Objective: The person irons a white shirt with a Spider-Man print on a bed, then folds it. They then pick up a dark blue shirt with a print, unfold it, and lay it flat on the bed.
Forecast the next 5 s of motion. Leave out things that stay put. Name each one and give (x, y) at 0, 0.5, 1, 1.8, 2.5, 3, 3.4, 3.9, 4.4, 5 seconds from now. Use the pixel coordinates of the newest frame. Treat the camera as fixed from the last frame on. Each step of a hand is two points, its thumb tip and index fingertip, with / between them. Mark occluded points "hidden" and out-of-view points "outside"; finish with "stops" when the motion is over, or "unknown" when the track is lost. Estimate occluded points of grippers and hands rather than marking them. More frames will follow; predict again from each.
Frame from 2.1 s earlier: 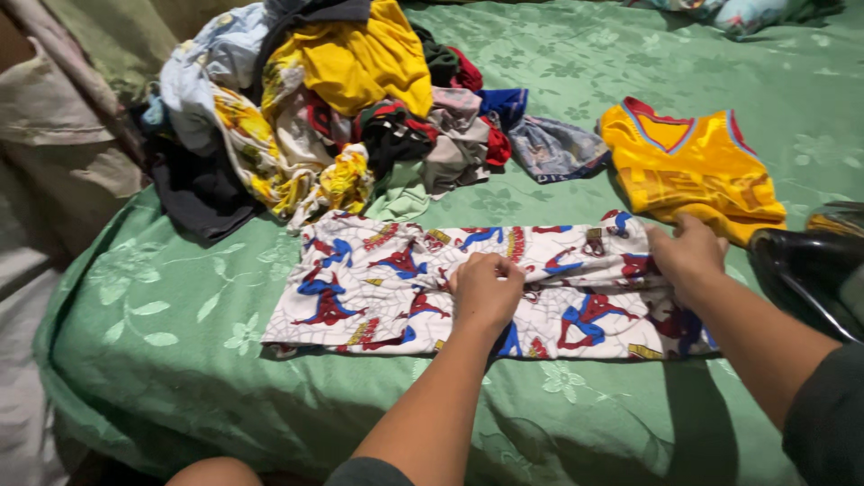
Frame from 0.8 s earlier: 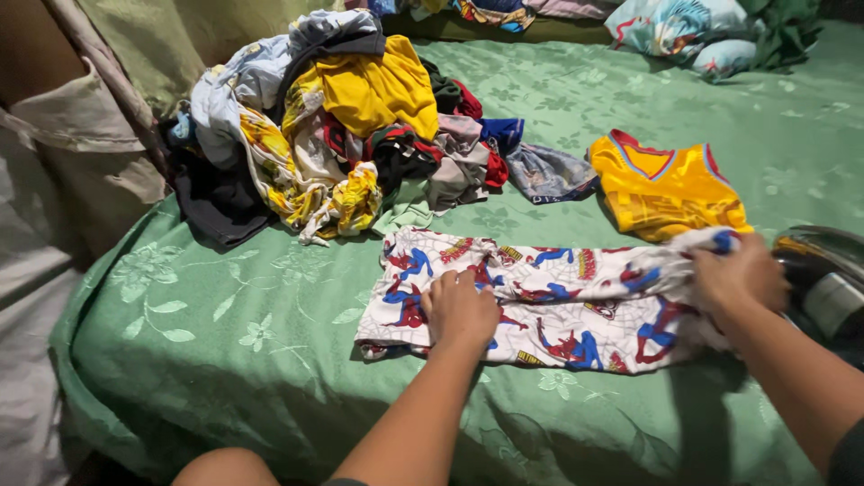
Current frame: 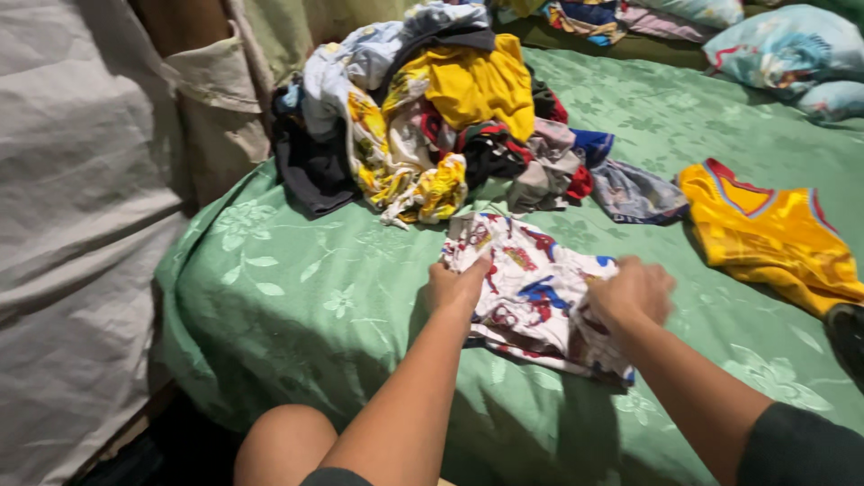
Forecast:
white Spider-Man print shirt: (537, 294) (592, 306) (587, 302) (586, 305) (591, 306) (583, 315) (580, 309) (584, 313) (590, 309) (581, 308)
left hand: (486, 262)/(448, 269) (511, 285)/(493, 275) (519, 301)/(507, 290) (493, 302)/(489, 305) (480, 274)/(473, 273) (498, 228)/(480, 232) (483, 211)/(481, 227) (503, 242)/(493, 215) (496, 245)/(482, 241) (500, 255)/(488, 258)
right hand: (596, 282)/(621, 259) (685, 289)/(712, 281) (645, 370)/(638, 335) (669, 339)/(664, 334) (683, 311)/(686, 318) (631, 271)/(628, 252) (673, 236)/(669, 238) (630, 270)/(635, 264) (663, 260)/(675, 246) (645, 319)/(654, 302)

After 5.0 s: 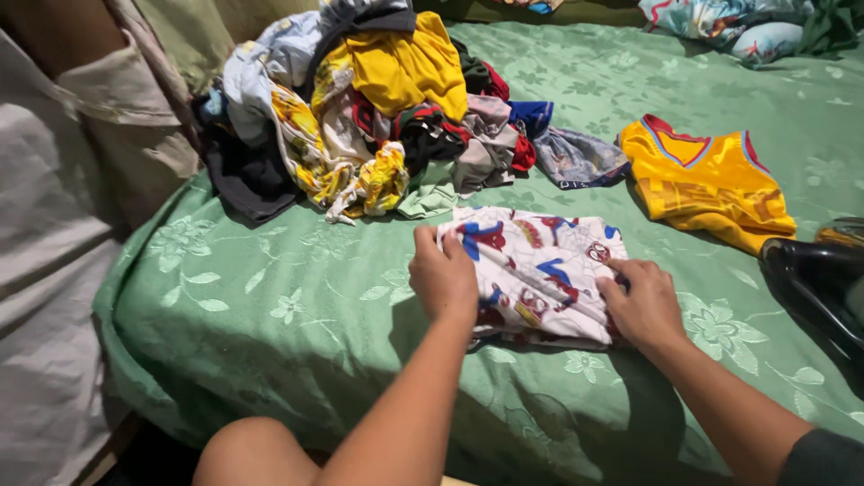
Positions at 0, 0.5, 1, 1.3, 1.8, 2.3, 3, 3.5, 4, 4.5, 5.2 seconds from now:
black and chrome clothes iron: (823, 297) (823, 297) (823, 297) (823, 297) (823, 297) outside (632, 276) (607, 249) (557, 292) (520, 256) (605, 270)
left hand: (452, 235)/(441, 239) (447, 235)/(446, 239) (442, 198)/(435, 204) (430, 221)/(428, 232) (529, 274)/(503, 239) (566, 299)/(549, 256) (514, 287)/(501, 252) (509, 276)/(494, 242) (451, 264)/(424, 252) (449, 275)/(426, 272) (494, 280)/(479, 249)
right hand: (601, 281)/(610, 263) (592, 259)/(604, 243) (563, 264)/(583, 235) (579, 268)/(577, 251) (693, 285)/(709, 261) (782, 282)/(828, 285) (623, 218)/(639, 183) (596, 187)/(606, 160) (537, 237)/(530, 206) (499, 196)/(502, 168) (590, 216)/(607, 182)

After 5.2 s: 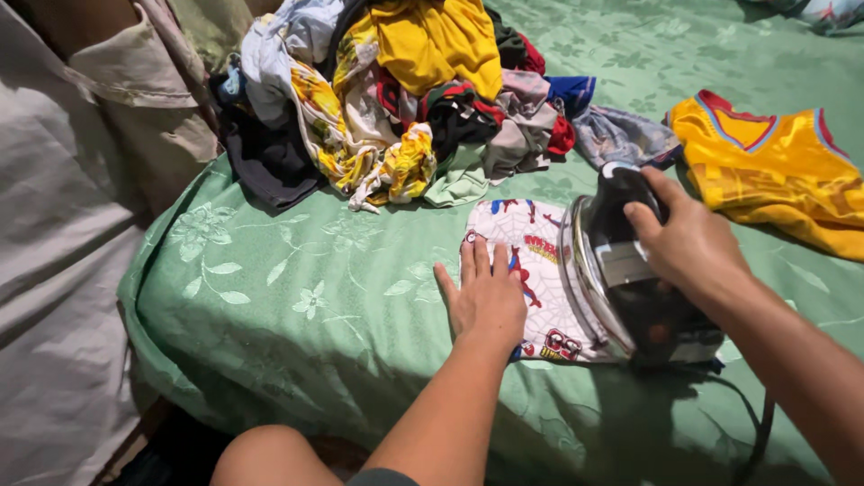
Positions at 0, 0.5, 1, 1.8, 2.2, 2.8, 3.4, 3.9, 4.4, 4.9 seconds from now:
white Spider-Man print shirt: (551, 283) (551, 283) (551, 283) (551, 283) (550, 280) (565, 262) (584, 234) (582, 231) (581, 239) (579, 242)
black and chrome clothes iron: (637, 270) (685, 289) (681, 260) outside (830, 295) (832, 285) stops
left hand: (513, 276)/(497, 242) (516, 277)/(498, 244) (578, 285)/(556, 245) (702, 319)/(630, 244) (636, 285)/(616, 261) (558, 181)/(564, 191) (529, 250)/(514, 241) (496, 251)/(487, 253) (505, 270)/(484, 267) (503, 270)/(498, 261)
right hand: (625, 210)/(645, 172) (687, 227)/(713, 190) (694, 194)/(708, 179) (785, 268)/(818, 244) (733, 298)/(762, 272) (631, 245)/(610, 240) (671, 246)/(669, 250) (638, 279)/(647, 282) (628, 275)/(643, 281) (631, 282)/(644, 295)

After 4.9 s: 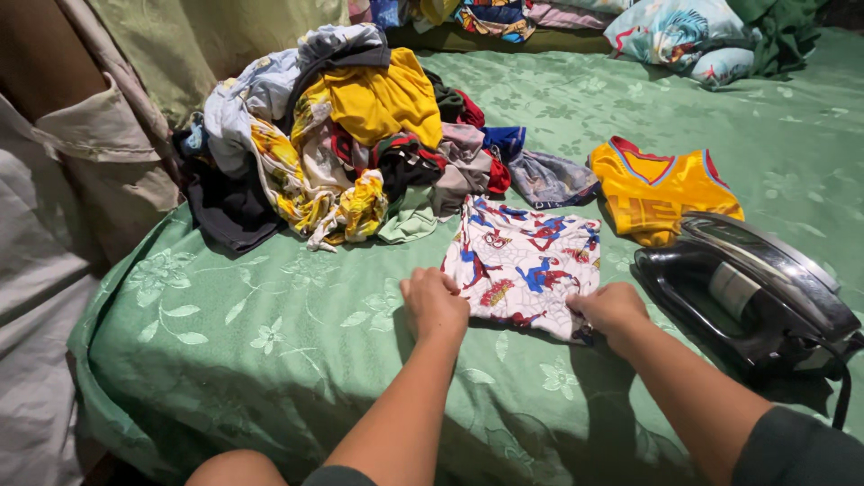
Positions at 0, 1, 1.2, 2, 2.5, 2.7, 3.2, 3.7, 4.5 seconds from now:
white Spider-Man print shirt: (524, 267) (540, 277) (531, 272) (531, 253) (526, 240) (524, 240) (517, 235) (512, 252) (512, 252)
black and chrome clothes iron: (745, 297) (745, 297) (745, 297) (745, 297) (745, 297) (745, 297) (745, 297) (761, 290) (602, 292)
left hand: (458, 297)/(453, 289) (478, 270)/(468, 273) (448, 274)/(434, 271) (471, 231)/(456, 234) (470, 219)/(453, 210) (476, 235)/(479, 224) (521, 262)/(499, 224) (548, 308)/(527, 269) (514, 294)/(499, 260)
right hand: (574, 300)/(587, 311) (600, 280)/(610, 276) (616, 280)/(623, 281) (597, 227)/(608, 223) (586, 207)/(596, 195) (545, 241)/(551, 221) (580, 253)/(591, 238) (654, 277)/(689, 281) (586, 223)/(599, 194)

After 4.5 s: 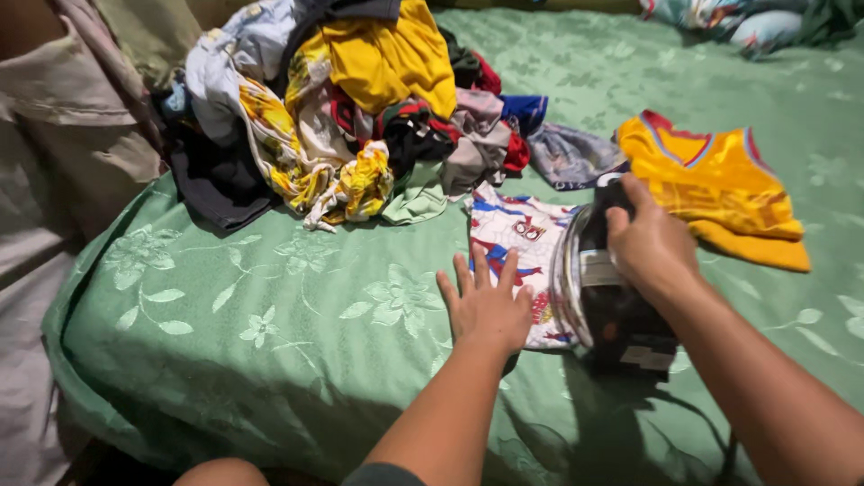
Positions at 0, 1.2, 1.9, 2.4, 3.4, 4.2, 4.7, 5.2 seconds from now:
black and chrome clothes iron: (614, 281) (629, 263) (521, 249) (536, 264) (610, 288) (660, 279) (642, 253) (747, 268)
left hand: (526, 288)/(510, 249) (514, 286)/(466, 247) (467, 294)/(455, 290) (468, 296)/(454, 293) (501, 284)/(501, 248) (563, 290)/(522, 248) (570, 293)/(537, 250) (661, 307)/(630, 264)
right hand: (611, 212)/(627, 178) (629, 194)/(639, 167) (499, 172)/(507, 142) (510, 206)/(519, 171) (593, 222)/(602, 180) (656, 220)/(670, 185) (638, 188)/(652, 159) (767, 214)/(770, 238)

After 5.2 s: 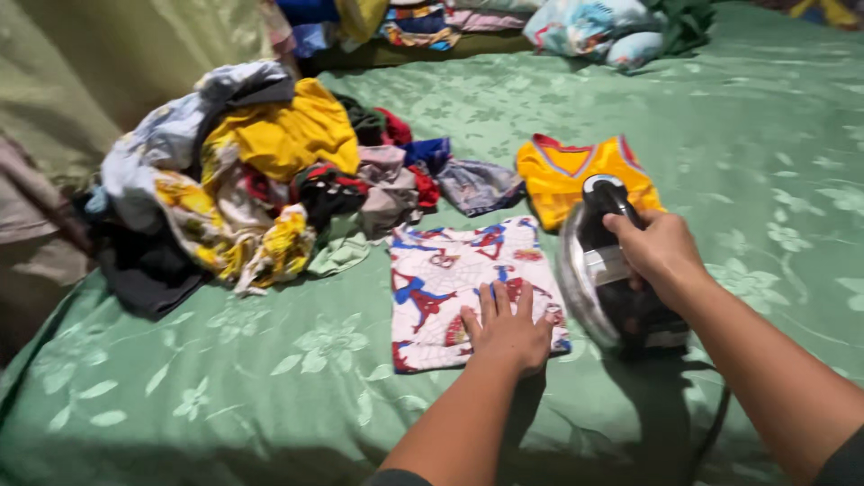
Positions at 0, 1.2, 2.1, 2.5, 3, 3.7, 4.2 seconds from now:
white Spider-Man print shirt: (473, 293) (468, 302) (553, 184) (564, 176) (579, 184) stops
black and chrome clothes iron: (618, 270) (671, 268) stops
left hand: (551, 318)/(525, 284) (432, 306)/(396, 285) (509, 169)/(491, 133) (522, 179)/(503, 141) (435, 246)/(423, 220) (417, 258)/(413, 236) (470, 237)/(478, 207)
right hand: (613, 222)/(625, 241) (513, 291)/(543, 281) (586, 159)/(591, 151) (592, 172)/(614, 144) (498, 234)/(518, 192) (466, 280)/(479, 207) (471, 276)/(490, 204)

